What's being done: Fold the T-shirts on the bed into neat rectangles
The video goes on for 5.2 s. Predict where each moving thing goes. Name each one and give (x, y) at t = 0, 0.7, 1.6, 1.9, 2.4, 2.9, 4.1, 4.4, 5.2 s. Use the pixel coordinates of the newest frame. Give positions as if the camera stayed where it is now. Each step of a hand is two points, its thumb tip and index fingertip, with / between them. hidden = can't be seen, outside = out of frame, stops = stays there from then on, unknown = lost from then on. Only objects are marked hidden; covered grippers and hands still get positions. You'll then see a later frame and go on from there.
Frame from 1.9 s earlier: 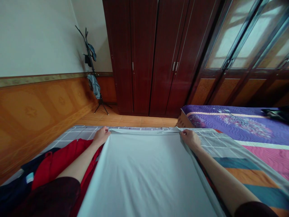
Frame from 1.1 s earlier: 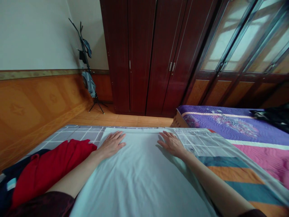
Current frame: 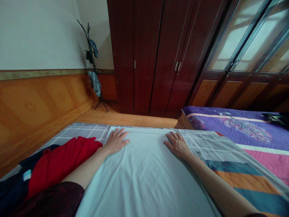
pale blue T-shirt: (145, 178) (145, 178) (145, 178) (145, 178) (145, 178) (145, 178) (147, 195) (148, 195) (140, 207)
red garment: (63, 160) (54, 190) (51, 169) stops
left hand: (128, 141)/(128, 133) (82, 164)/(99, 150) (97, 160)/(97, 154) (96, 171)/(109, 159) (94, 171)/(108, 158) (94, 166)/(97, 159) outside outside (110, 195)/(110, 171)
right hand: (165, 142)/(166, 136) (165, 144)/(166, 135) (166, 139)/(170, 133) (122, 171)/(125, 154) (166, 151)/(172, 146) (131, 168)/(136, 153) (101, 209)/(110, 178) (101, 210)/(110, 178) (165, 151)/(171, 145)

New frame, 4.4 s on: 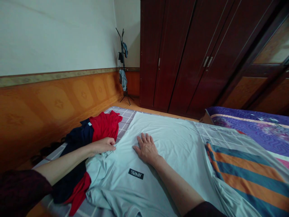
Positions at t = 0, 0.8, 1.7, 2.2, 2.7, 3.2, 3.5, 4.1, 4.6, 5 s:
pale blue T-shirt: (160, 157) (154, 163) (154, 163) (153, 170) (153, 157) stops
folded orange and blue striped T-shirt: (247, 176) (247, 176) (247, 176) (247, 176) (247, 176) (262, 193) (284, 199) stops
left hand: (115, 149)/(113, 149) (137, 146)/(137, 136) (137, 145)/(136, 135) (182, 188)/(188, 173) (211, 187)/(212, 172) (213, 187)/(214, 173) (216, 192)/(219, 174) (210, 185)/(210, 178) stops
right hand: (134, 147)/(138, 137) (177, 131)/(183, 130) (191, 185)/(192, 170) outside outside (288, 187)/outside outside (215, 172)/(212, 171) (212, 168)/(211, 168) (222, 167)/(221, 167)

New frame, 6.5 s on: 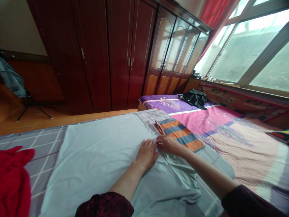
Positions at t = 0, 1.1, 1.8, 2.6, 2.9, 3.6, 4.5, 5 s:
pale blue T-shirt: (113, 164) (120, 166) (118, 167) (116, 167) (115, 167) (116, 168) (118, 167) (119, 166)
left hand: (159, 153)/(158, 146) (169, 165)/(167, 153) (157, 160)/(163, 154) (150, 146)/(152, 146) (148, 144)/(145, 143) (152, 151)/(151, 150) (152, 147)/(152, 149) (159, 154)/(159, 146)
right hand: (160, 143)/(158, 143) (200, 159)/(202, 164) (156, 189)/(148, 178) (184, 200)/(176, 192) (184, 204)/(174, 187) (194, 208)/(184, 198) (194, 206)/(185, 200) (170, 151)/(163, 144)

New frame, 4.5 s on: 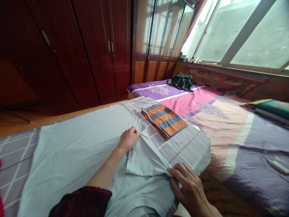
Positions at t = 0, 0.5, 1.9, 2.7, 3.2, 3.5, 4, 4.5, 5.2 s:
left hand: (137, 134)/(138, 135) (144, 139)/(145, 132) (137, 135)/(138, 131) (138, 139)/(138, 131) (134, 138)/(136, 132) (133, 137)/(136, 131) (142, 138)/(145, 131) (143, 139)/(143, 129) (136, 131)/(137, 122)
right hand: (173, 176)/(167, 173) (154, 134)/(149, 129) (147, 185)/(146, 179) (149, 129)/(149, 129) (150, 151)/(146, 145) (152, 171)/(147, 151) (153, 173)/(149, 152) (143, 153)/(139, 136) (141, 160)/(136, 137)

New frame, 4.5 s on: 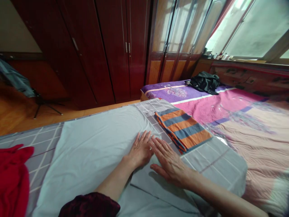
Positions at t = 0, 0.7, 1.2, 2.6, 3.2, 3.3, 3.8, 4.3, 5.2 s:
pale blue T-shirt: (111, 158) (111, 158) (111, 158) (120, 157) (120, 159) (120, 159) (119, 159) (120, 160) (122, 165)
left hand: (154, 148)/(154, 137) (147, 138)/(148, 128) (142, 139)/(142, 129) unknown
right hand: (154, 166)/(150, 145) (150, 172)/(146, 146) (149, 174)/(141, 158) outside outside outside outside unknown

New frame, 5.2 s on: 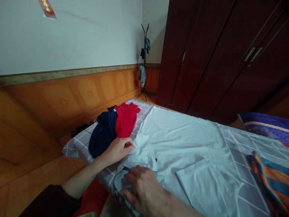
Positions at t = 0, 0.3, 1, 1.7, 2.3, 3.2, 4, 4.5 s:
pale blue T-shirt: (178, 157) (180, 155) (183, 155) (177, 153) (176, 151) (174, 156) stops
left hand: (135, 148)/(133, 150) (125, 170)/(127, 162) (120, 183)/(130, 180) (142, 137)/(140, 135) (142, 135)/(139, 134) (151, 147)/(153, 134) (152, 147)/(154, 134) outside/(151, 197)
right hand: (123, 193)/(129, 185) (152, 165)/(148, 157) unknown

